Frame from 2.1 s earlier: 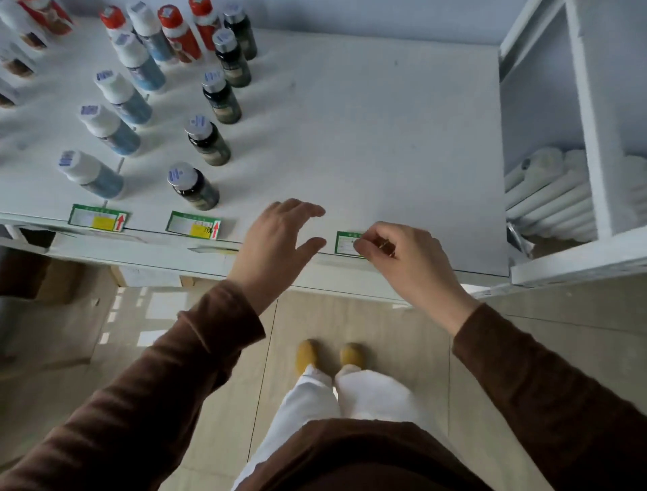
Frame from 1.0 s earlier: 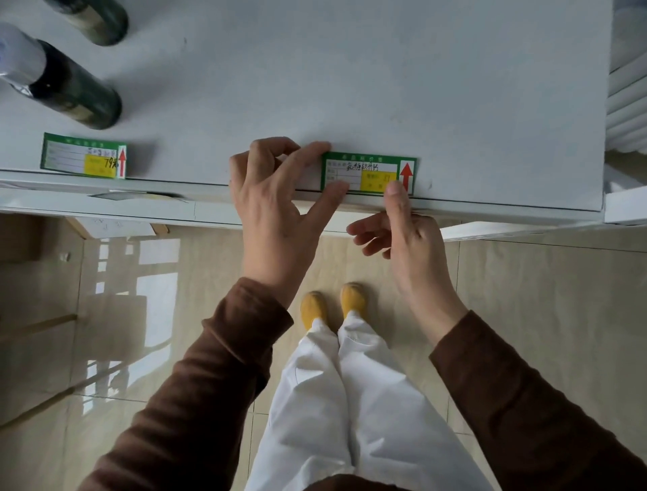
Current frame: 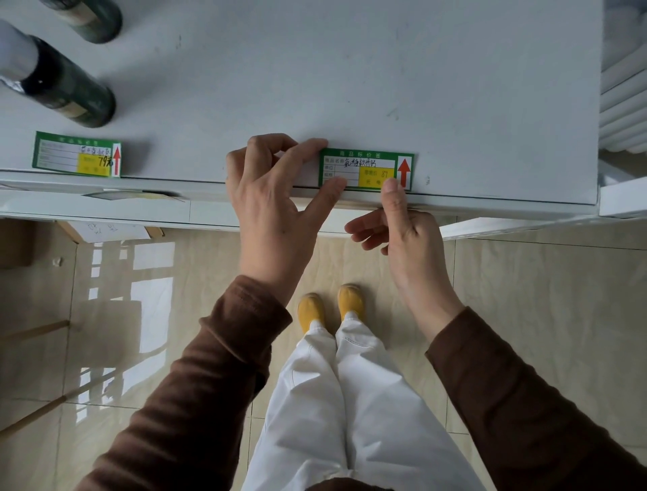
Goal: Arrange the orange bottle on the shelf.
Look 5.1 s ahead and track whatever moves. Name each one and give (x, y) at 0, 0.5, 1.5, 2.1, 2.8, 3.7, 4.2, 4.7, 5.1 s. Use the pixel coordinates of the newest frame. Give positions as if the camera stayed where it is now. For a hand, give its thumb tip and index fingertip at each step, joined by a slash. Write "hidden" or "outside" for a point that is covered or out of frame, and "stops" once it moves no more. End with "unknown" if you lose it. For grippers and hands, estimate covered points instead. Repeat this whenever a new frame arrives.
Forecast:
left hand: (339, 172)/(320, 145) (306, 187)/(300, 140) outside outside outside outside outside outside outside
right hand: (399, 183)/(351, 229) (375, 188)/(354, 237) outside outside outside outside unknown

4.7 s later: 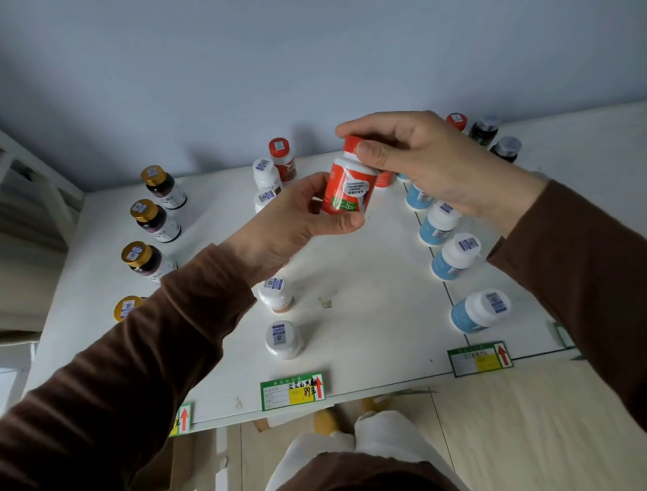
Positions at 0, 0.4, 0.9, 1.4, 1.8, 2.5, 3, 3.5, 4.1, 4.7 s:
orange bottle with red cap: (350, 181) (429, 182) outside outside outside outside outside stops
left hand: (365, 222)/(357, 194) (436, 227)/(430, 195) outside outside outside outside outside (609, 300)/(584, 262) (357, 194)/(341, 170) (258, 145)/(255, 136)
right hand: (361, 152)/(343, 136) (447, 147)/(425, 129) outside outside outside outside outside outside/(634, 239) (400, 169)/(387, 151) (288, 152)/(285, 128)

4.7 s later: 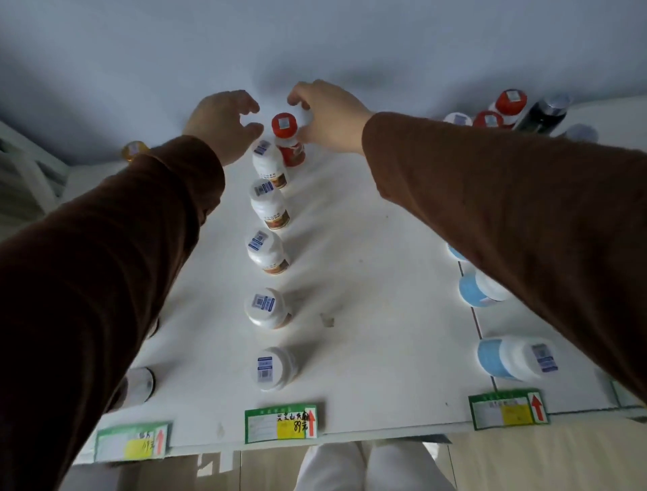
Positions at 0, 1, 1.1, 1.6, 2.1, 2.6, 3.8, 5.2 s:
orange bottle with red cap: (288, 140) (272, 82) (276, 66) (427, 117) outside outside outside outside
left hand: (258, 122)/(256, 110) (248, 91)/(263, 88) (251, 79)/(268, 75) (403, 123)/(414, 135) outside outside outside (395, 175)/(382, 154)
right hand: (295, 133)/(292, 101) (273, 63)/(278, 47) (279, 38)/(287, 28) (465, 57)/(451, 81) outside outside outside (435, 140)/(418, 115)

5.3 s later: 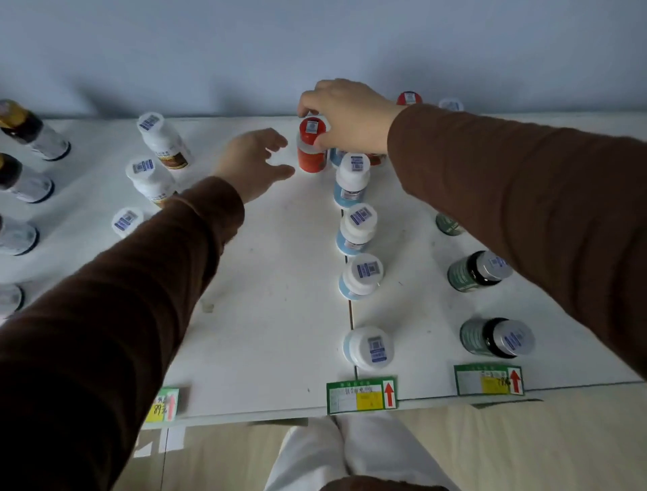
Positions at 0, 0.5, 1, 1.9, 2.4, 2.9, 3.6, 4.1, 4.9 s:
orange bottle with red cap: (311, 145) (309, 136) (320, 125) (435, 146) outside (634, 226) (618, 231) stops
left hand: (292, 171)/(285, 149) (315, 166)/(305, 147) (297, 138)/(329, 138) (438, 203)/(437, 156) outside/(644, 199) (626, 240)/(611, 212) (632, 235)/(618, 206) (536, 193)/(527, 155) (373, 137)/(369, 110)
right hand: (314, 139)/(303, 113) (309, 129)/(302, 112) (303, 60)/(327, 86) (470, 127)/(448, 103) outside outside outside (578, 165)/(565, 137) (390, 130)/(387, 104)

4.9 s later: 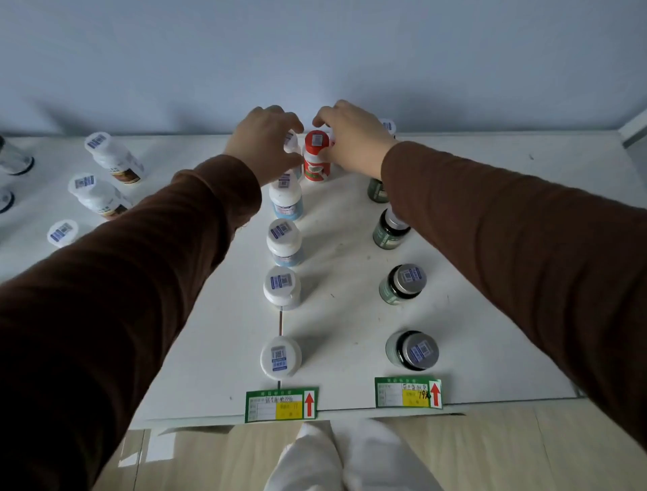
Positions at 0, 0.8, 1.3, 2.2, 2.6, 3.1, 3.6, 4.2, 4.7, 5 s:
orange bottle with red cap: (316, 156) (330, 119) (372, 106) (599, 158) (567, 187) (541, 196) (538, 201) stops
orange bottle with red cap: (345, 140) (345, 140) (345, 140) (345, 140) (345, 140) (345, 140) (345, 140) (345, 140) (340, 138) (360, 111)
left hand: (301, 156)/(299, 130) (327, 137)/(322, 115) (350, 90)/(385, 120) (594, 203)/(582, 165) (565, 212)/(557, 188) (538, 214)/(533, 193) (514, 194)/(513, 163) (355, 167)/(332, 147) (348, 153)/(324, 152) (362, 143)/(347, 131)
right hand: (319, 149)/(319, 125) (327, 110)/(331, 94) (387, 38)/(393, 75) (646, 146)/(628, 116) (589, 192)/(581, 169) (562, 202)/(555, 181) (557, 148)/(546, 127) (383, 118)/(368, 101) (346, 136)/(331, 119) (365, 97)/(355, 82)

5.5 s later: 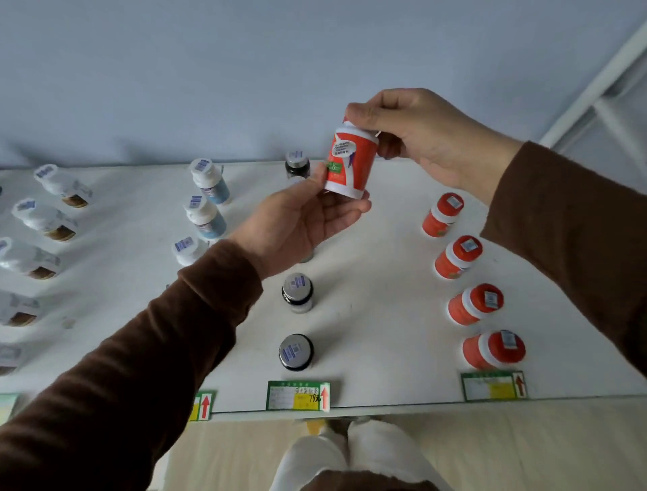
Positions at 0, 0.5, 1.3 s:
orange bottle with red cap: (351, 159) (466, 160) (440, 169)
left hand: (323, 171)/(354, 184) (459, 187)/(464, 177) (409, 188)/(404, 173)
right hand: (349, 111)/(356, 133) (486, 126)/(464, 123) (437, 167)/(438, 148)

